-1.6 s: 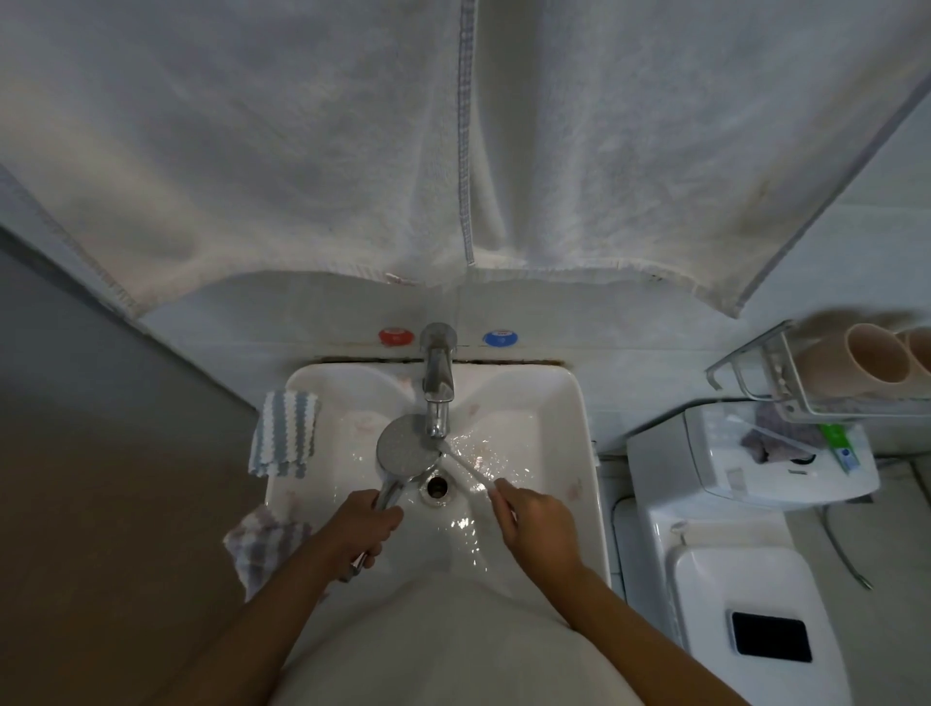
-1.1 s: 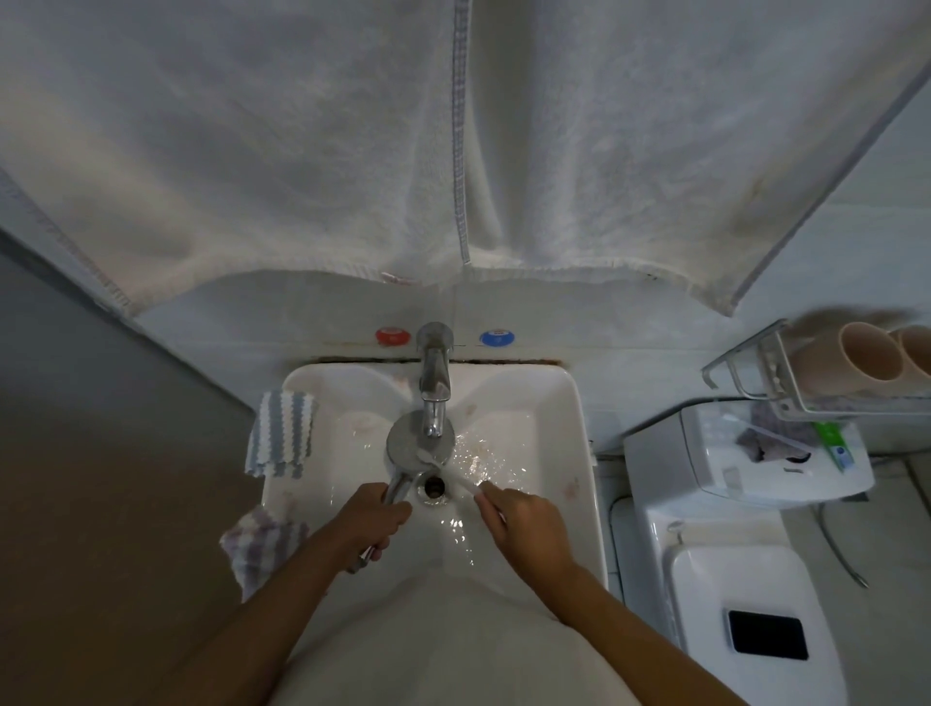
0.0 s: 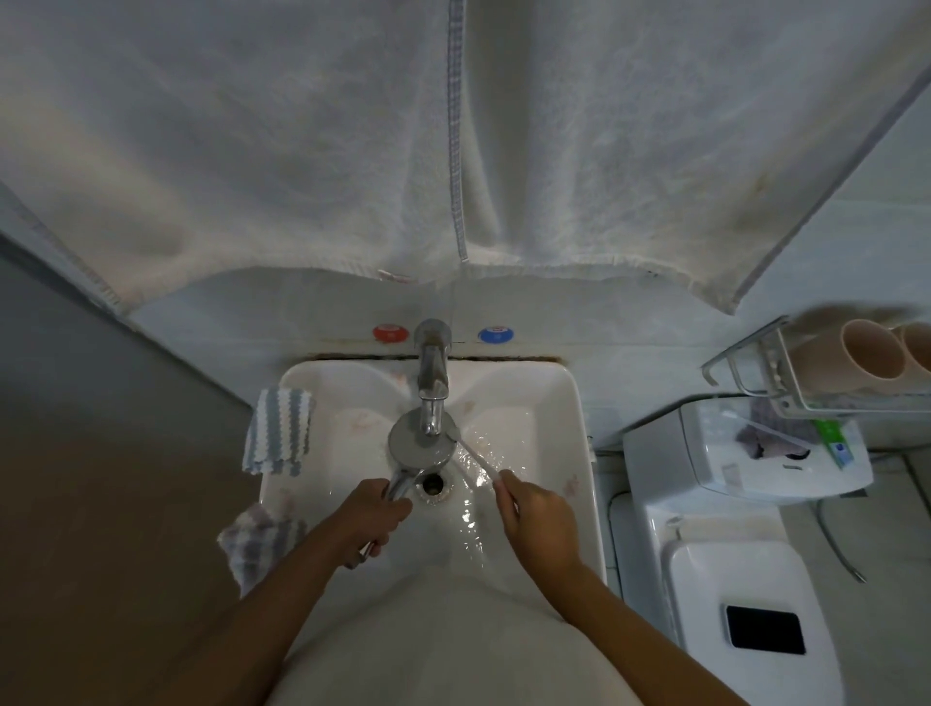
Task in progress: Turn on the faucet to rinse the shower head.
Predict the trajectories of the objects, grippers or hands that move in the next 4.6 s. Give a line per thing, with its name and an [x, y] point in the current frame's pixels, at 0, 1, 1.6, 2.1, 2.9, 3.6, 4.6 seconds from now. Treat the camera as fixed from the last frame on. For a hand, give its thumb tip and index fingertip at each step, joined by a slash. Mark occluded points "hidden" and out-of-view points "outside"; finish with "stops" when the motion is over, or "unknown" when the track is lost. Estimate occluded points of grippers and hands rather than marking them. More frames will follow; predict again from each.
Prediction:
chrome shower head: [412, 463] [413, 462] [415, 464] [418, 467] [430, 475] stops
white toothbrush: [486, 467] [459, 481] [457, 483] [455, 493] [466, 475] [455, 492] [466, 465]
right hand: [499, 483]/[504, 498] [479, 494]/[483, 497] [477, 496]/[481, 499] [474, 502]/[477, 507] [481, 486]/[484, 493] [476, 506]/[479, 510] [477, 476]/[480, 481]

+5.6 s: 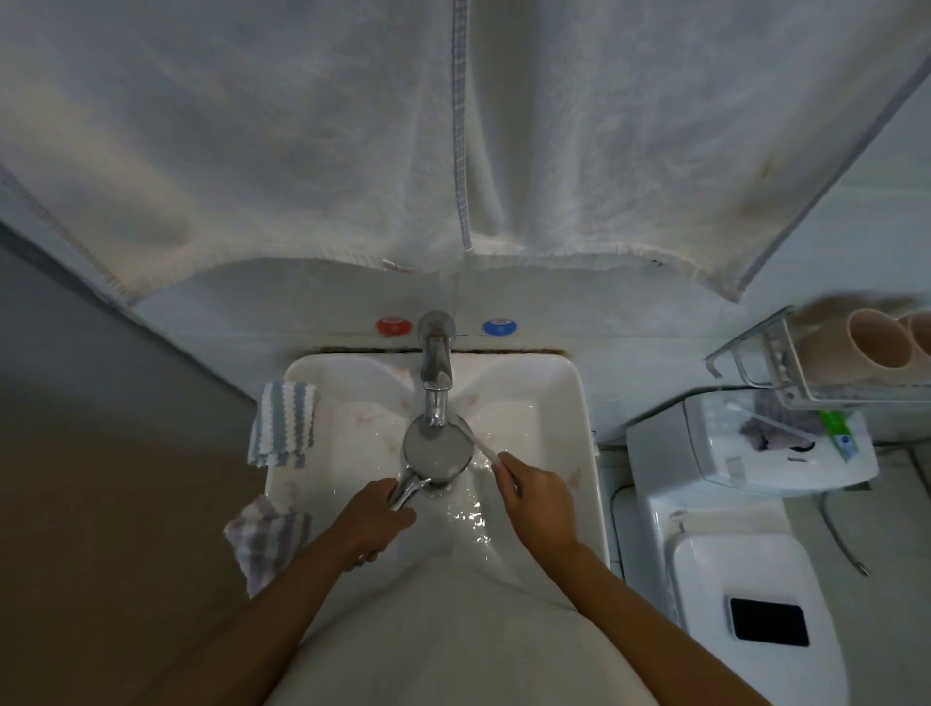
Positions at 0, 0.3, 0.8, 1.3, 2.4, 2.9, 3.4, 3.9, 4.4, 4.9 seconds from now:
chrome shower head: [423, 467] [403, 458] [403, 459] [431, 471] [405, 460] [396, 461] [417, 462] [431, 471] [441, 473] [442, 470]
white toothbrush: [489, 454] [474, 475] [480, 471] [456, 474] [486, 474] [516, 477] [503, 471] [487, 462] stops
left hand: [410, 511]/[396, 513] [399, 504]/[392, 511] [399, 505]/[390, 512] [414, 514]/[403, 514] [397, 507]/[389, 512] [390, 511]/[381, 516] [415, 511]/[407, 517] [412, 440]/[393, 432] [435, 415]/[429, 422] [434, 420]/[428, 422]
right hand: [499, 463]/[502, 481] [493, 486]/[498, 501] [499, 483]/[503, 498] [470, 480]/[470, 487] [508, 487]/[515, 511] [530, 501]/[535, 487] [468, 445]/[461, 460] [431, 436]/[437, 428] [451, 410]/[448, 419] [448, 410]/[437, 420]

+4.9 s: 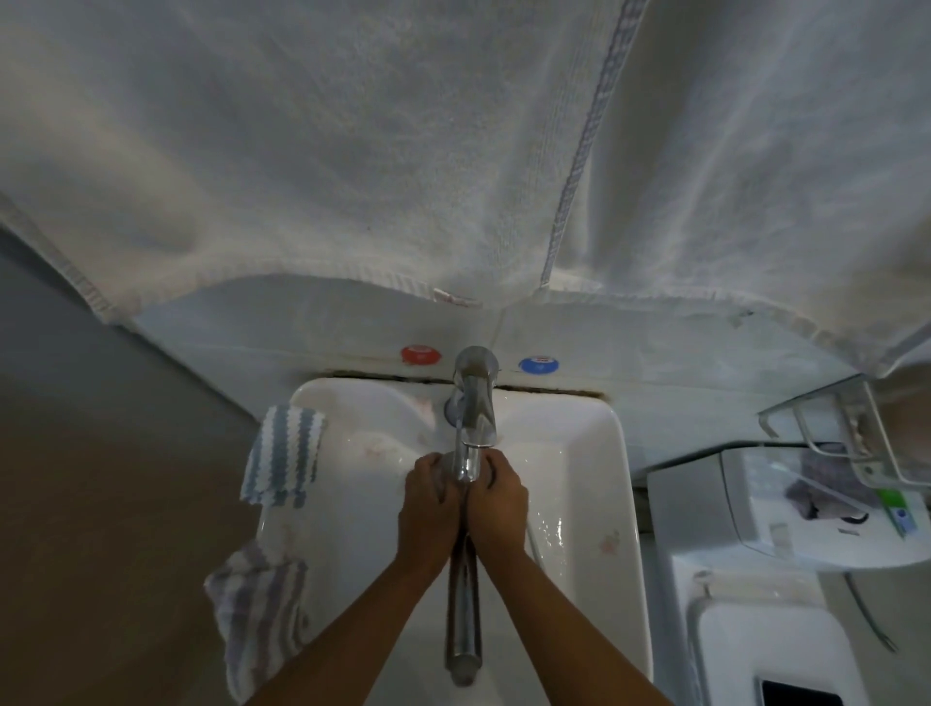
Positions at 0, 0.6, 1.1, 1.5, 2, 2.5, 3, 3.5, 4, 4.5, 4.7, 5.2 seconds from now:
chrome shower head: [464, 527] [466, 519] [460, 520] [471, 530] [472, 535] [463, 519] [448, 517] [448, 524] [466, 513] [478, 523] [480, 527] [488, 526]
left hand: [458, 466]/[450, 466] [466, 472]/[459, 456] [460, 473]/[441, 471] [474, 471]/[452, 465] [467, 463]/[456, 464] [438, 461]/[449, 478] [419, 463]/[424, 479] [436, 454]/[424, 482] [477, 491]/[450, 480] [419, 480]/[434, 492] [428, 430]/[429, 480] [459, 438]/[437, 489]
right hand: [475, 457]/[463, 466] [485, 464]/[480, 465] [472, 463]/[475, 465] [489, 459]/[475, 472] [487, 455]/[475, 467] [473, 457]/[477, 465] [455, 464]/[463, 472] [463, 464]/[455, 483] [504, 457]/[479, 481] [466, 546]/[465, 580] [469, 556]/[469, 587] [471, 565]/[472, 571]

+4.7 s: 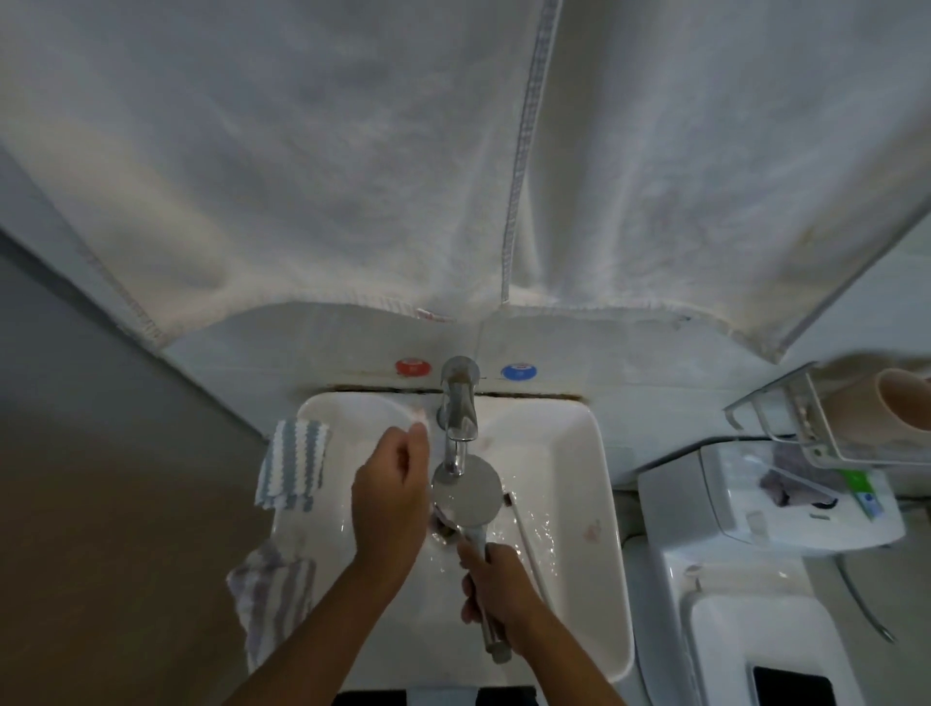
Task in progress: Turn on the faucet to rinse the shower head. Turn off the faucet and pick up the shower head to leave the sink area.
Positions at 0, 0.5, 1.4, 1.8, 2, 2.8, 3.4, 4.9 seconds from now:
chrome shower head: [471, 518] [478, 517] [560, 487] [569, 505] [577, 531] outside outside outside
left hand: [419, 428]/[421, 469] [446, 434]/[428, 478] [432, 560]/[445, 594] [431, 573]/[436, 606] [417, 598]/[411, 621] outside outside outside
right hand: [462, 544]/[463, 572] [464, 552]/[466, 558] [539, 529]/[546, 550] [543, 538]/[551, 558] [541, 562]/[551, 590] outside outside outside

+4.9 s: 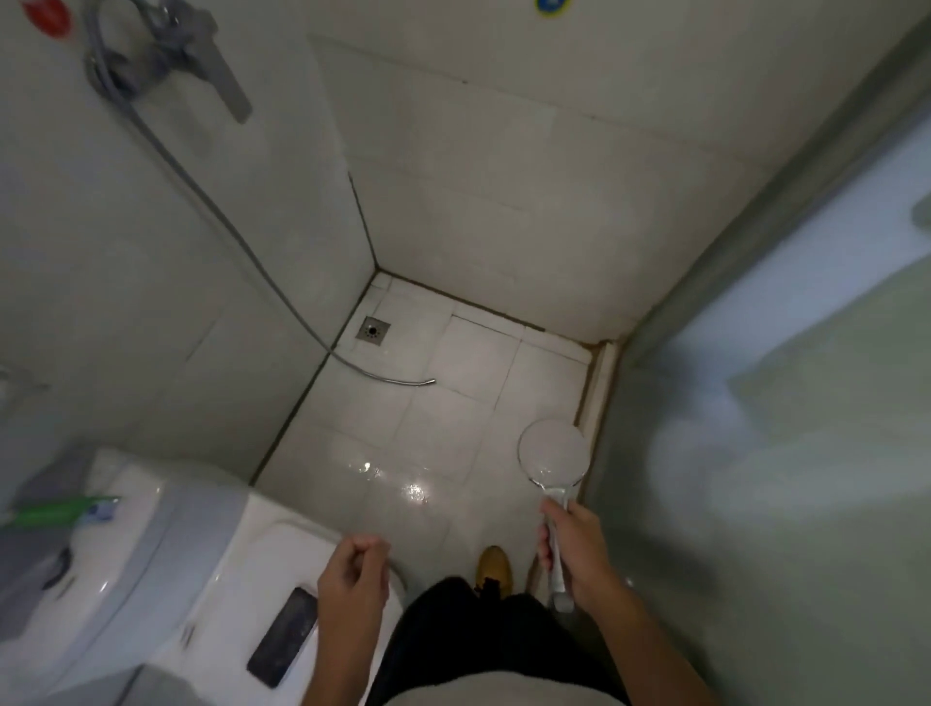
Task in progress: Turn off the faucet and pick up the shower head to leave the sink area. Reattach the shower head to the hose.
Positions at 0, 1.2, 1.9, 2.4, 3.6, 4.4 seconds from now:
chrome shower head: [554, 480] [500, 353] [474, 366] [473, 361] [490, 175] [530, 158]
metal shower hose: [255, 262] [255, 262] [352, 369] [354, 371] [297, 205] [255, 162]
left hand: [384, 547]/[389, 559] [437, 367]/[437, 370] [432, 384]/[430, 378] [429, 375]/[425, 373] [438, 215]/[440, 219] [457, 179]/[452, 184]
right hand: [544, 506]/[541, 520] [495, 367]/[493, 370] [470, 377]/[469, 378] [470, 373]/[468, 374] [471, 182]/[461, 189] [496, 161]/[495, 172]

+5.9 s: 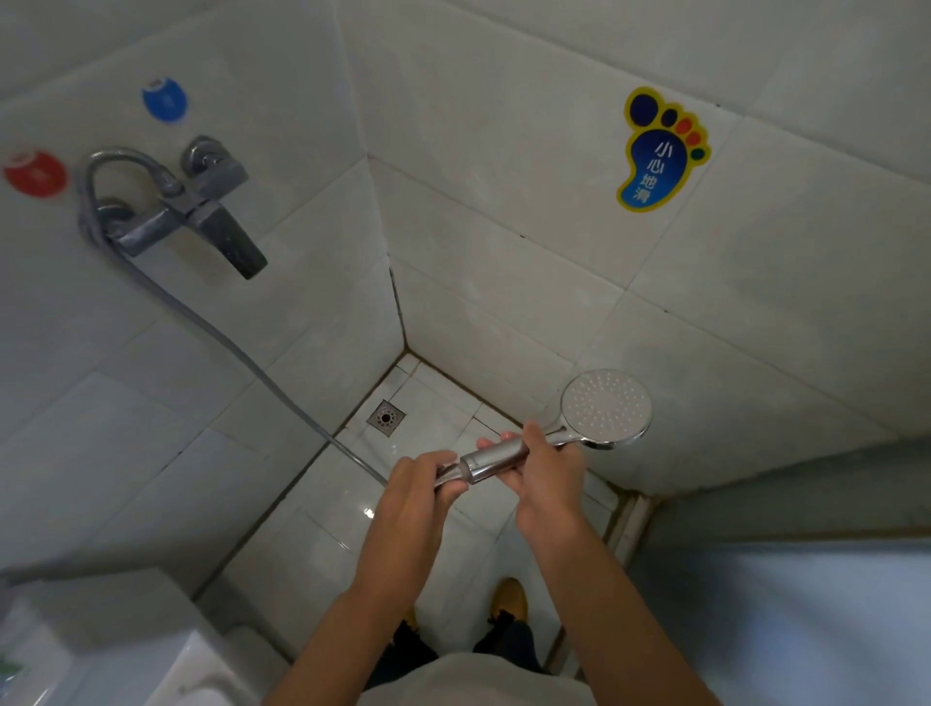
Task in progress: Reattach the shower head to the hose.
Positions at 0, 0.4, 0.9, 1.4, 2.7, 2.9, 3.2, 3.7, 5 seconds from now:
chrome shower head: [570, 429] [575, 423] [571, 406] [568, 399] [557, 412] [559, 416] [558, 417] [555, 410] [560, 400]
metal shower hose: [240, 354] [237, 362] [232, 367] [241, 352] [238, 361] [238, 367] [233, 371] [243, 365] [242, 367]
left hand: [463, 485]/[455, 456] [443, 476]/[449, 486] [445, 471]/[456, 486] [422, 455]/[439, 507] [426, 458]/[453, 493] [435, 467]/[439, 501] [432, 464]/[436, 480] [433, 471]/[443, 511] [439, 475]/[447, 508]
right hand: [525, 424]/[525, 425] [531, 421]/[535, 418] [528, 409]/[529, 406] [530, 402]/[526, 399] [520, 414]/[516, 410] [520, 416]/[514, 414] [519, 416]/[515, 413] [521, 415]/[516, 409] [527, 406]/[520, 402]

